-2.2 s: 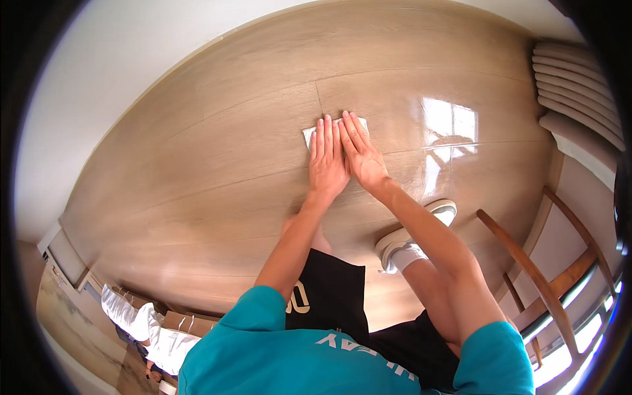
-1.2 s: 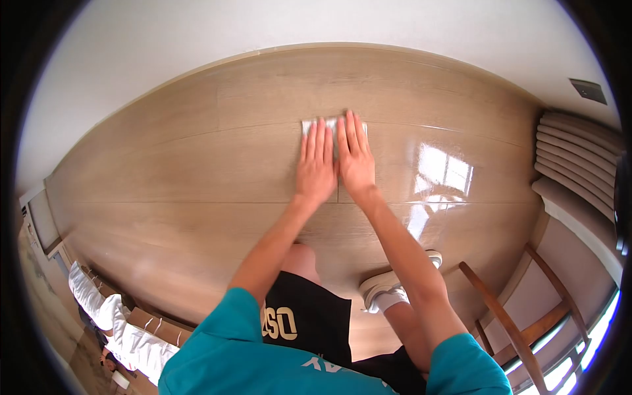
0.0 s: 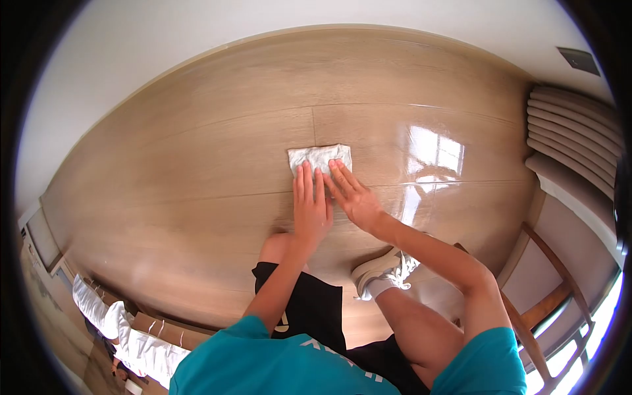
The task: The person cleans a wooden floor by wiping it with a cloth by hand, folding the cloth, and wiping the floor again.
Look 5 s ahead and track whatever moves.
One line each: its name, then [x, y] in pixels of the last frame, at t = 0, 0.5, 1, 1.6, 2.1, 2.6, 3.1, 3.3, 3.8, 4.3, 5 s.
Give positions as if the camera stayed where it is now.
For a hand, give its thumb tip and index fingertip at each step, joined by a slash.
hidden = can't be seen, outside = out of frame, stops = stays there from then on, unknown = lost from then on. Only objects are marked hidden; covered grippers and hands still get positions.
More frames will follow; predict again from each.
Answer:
white cleaning cloth: [320, 170] [310, 113] [347, 218] [358, 118] [360, 219] [338, 111] [326, 201] [303, 156] [289, 107] [324, 214] [344, 149]
left hand: [326, 195]/[317, 168] [318, 107]/[305, 78] [360, 217]/[343, 197] [371, 118]/[363, 89] [367, 216]/[357, 195] [351, 111]/[342, 81] [334, 197]/[317, 177] [312, 152]/[298, 128] [300, 111]/[280, 86] [337, 213]/[313, 198] [358, 152]/[340, 125]
right hand: [345, 195]/[328, 173] [329, 123]/[316, 97] [373, 226]/[359, 207] [380, 136]/[370, 107] [380, 230]/[369, 209] [365, 129]/[349, 99] [346, 209]/[331, 189] [328, 165]/[312, 142] [315, 123]/[296, 95] [345, 223]/[330, 206] [364, 162]/[352, 137]

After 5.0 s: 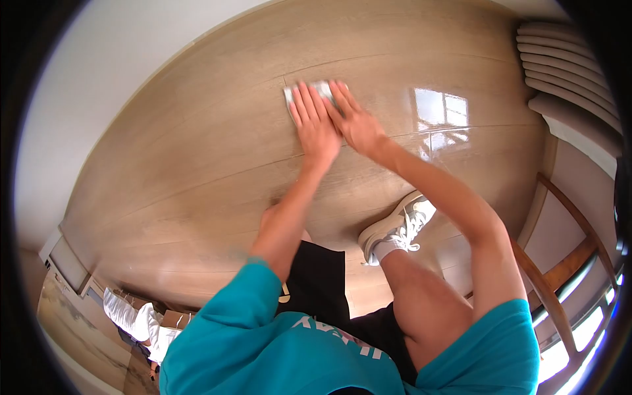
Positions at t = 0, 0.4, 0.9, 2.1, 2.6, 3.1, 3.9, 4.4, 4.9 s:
white cleaning cloth: [320, 111] [348, 187] [361, 94] [378, 150] [369, 77] [363, 144] [361, 109] [349, 64] [358, 124]
left hand: [335, 111]/[310, 88] [359, 188]/[341, 170] [376, 97]/[357, 70] [387, 156]/[375, 128] [376, 85]/[369, 52] [374, 150]/[359, 123] [369, 121]/[359, 92] [363, 85]/[354, 49] [369, 142]/[357, 107]
right hand: [344, 120]/[326, 98] [366, 198]/[356, 177] [380, 111]/[370, 83] [387, 166]/[389, 140] [382, 92]/[380, 65] [378, 158]/[372, 134] [380, 121]/[375, 91] [366, 81]/[360, 53] [378, 141]/[368, 113]

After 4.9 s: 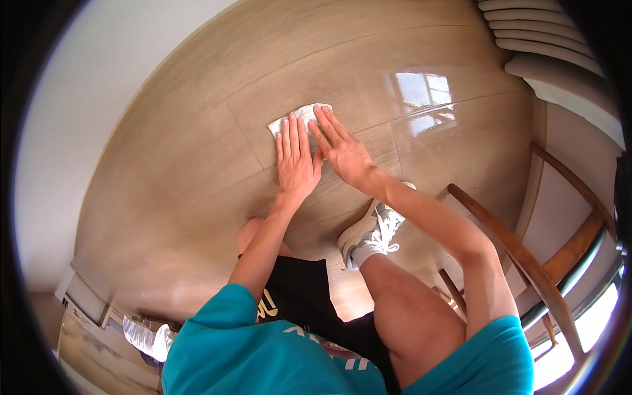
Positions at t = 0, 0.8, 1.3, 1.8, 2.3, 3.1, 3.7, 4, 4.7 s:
white cleaning cloth: [304, 133] [317, 133] [294, 82] [314, 143] [317, 77] [330, 180] [248, 264] [242, 322] [251, 362]
left hand: [322, 148]/[299, 116] [331, 137]/[310, 109] [309, 91]/[288, 62] [327, 164]/[309, 136] [329, 85]/[312, 54] [313, 194]/[317, 172] [239, 274]/[238, 264] [232, 324]/[235, 312] [234, 363]/[244, 350]
right hand: [330, 146]/[310, 119] [338, 139]/[324, 115] [311, 91]/[299, 67] [340, 165]/[323, 142] [335, 85]/[324, 62] [344, 160]/[345, 159] [269, 280]/[249, 261] [266, 324]/[252, 316] [269, 366]/[251, 359]

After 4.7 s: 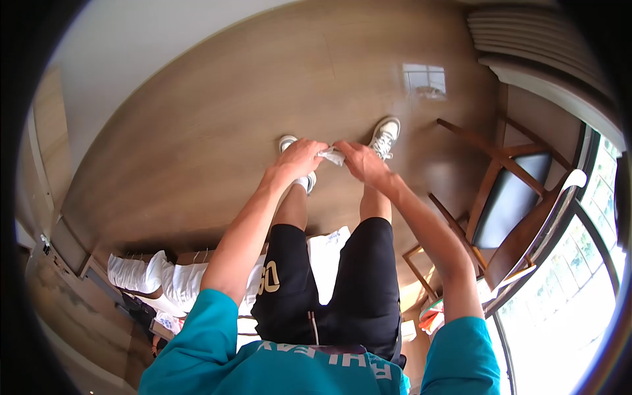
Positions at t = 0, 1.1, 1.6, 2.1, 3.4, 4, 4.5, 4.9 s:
white cleaning cloth: [332, 155] [311, 85] [294, 51] [280, 36] [268, 32] [294, 106] [308, 28] [308, 84]
left hand: [317, 157]/[326, 148] [303, 98]/[307, 84] [302, 71]/[291, 49] [282, 53]/[273, 35] [265, 40]/[262, 25] [296, 115]/[290, 101] [318, 35]/[306, 19] [309, 93]/[305, 77]
right hand: [345, 159]/[338, 145] [318, 92]/[309, 85] [302, 64]/[294, 48] [278, 49]/[280, 35] [271, 40]/[265, 33] [305, 119]/[297, 111] [314, 35]/[306, 24] [317, 99]/[307, 89]

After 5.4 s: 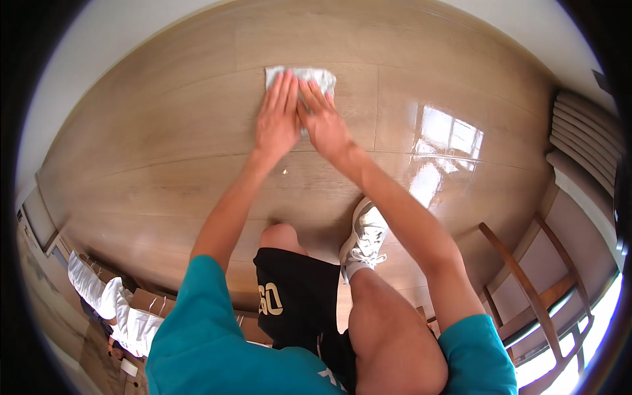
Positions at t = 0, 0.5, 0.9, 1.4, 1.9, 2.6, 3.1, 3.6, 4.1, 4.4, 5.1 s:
white cleaning cloth: [300, 96] [268, 28] [270, 98] [267, 110] [252, 33] [268, 166] [357, 31] [335, 144] [325, 51] [330, 123] [334, 76]
left hand: [298, 104]/[296, 78] [268, 38]/[262, 12] [272, 114]/[262, 87] [267, 122]/[260, 97] [251, 47]/[241, 23] [276, 178]/[263, 157] [354, 42]/[358, 15] [334, 159]/[335, 130] [323, 64]/[326, 36] [328, 140]/[330, 111] [342, 68]/[338, 37]
right hand: [310, 118]/[302, 101] [281, 44]/[266, 26] [285, 127]/[271, 102] [278, 138]/[268, 113] [262, 57]/[248, 33] [284, 193]/[274, 172] [372, 53]/[358, 33] [350, 171]/[339, 147] [340, 78]/[324, 50] [348, 154]/[331, 129] [355, 88]/[343, 63]

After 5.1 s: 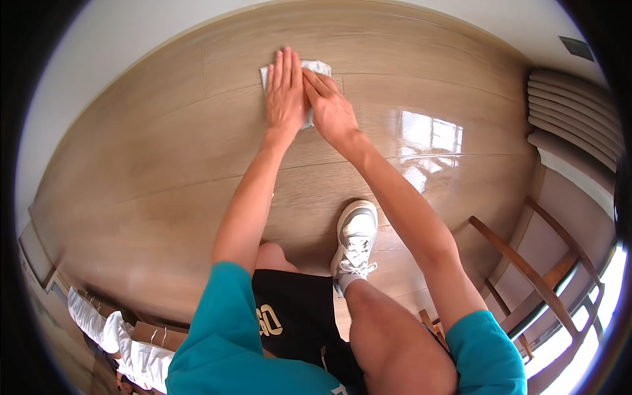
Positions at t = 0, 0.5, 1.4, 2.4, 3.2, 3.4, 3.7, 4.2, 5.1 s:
white cleaning cloth: [297, 92] [305, 159] [284, 55] [275, 90] [251, 100] [263, 130] [287, 193] [252, 101] [237, 106]
left hand: [305, 83]/[297, 53] [309, 166]/[300, 139] [290, 63]/[284, 35] [289, 102]/[272, 75] [266, 108]/[244, 85] [278, 139]/[258, 116] [302, 202]/[282, 182] [268, 108]/[246, 85] [248, 116]/[229, 90]
right hand: [319, 101]/[303, 78] [324, 184]/[314, 159] [303, 73]/[292, 45] [293, 112]/[281, 88] [274, 121]/[255, 97] [286, 153]/[269, 129] [310, 215]/[293, 194] [276, 121]/[258, 99] [253, 127]/[242, 100]

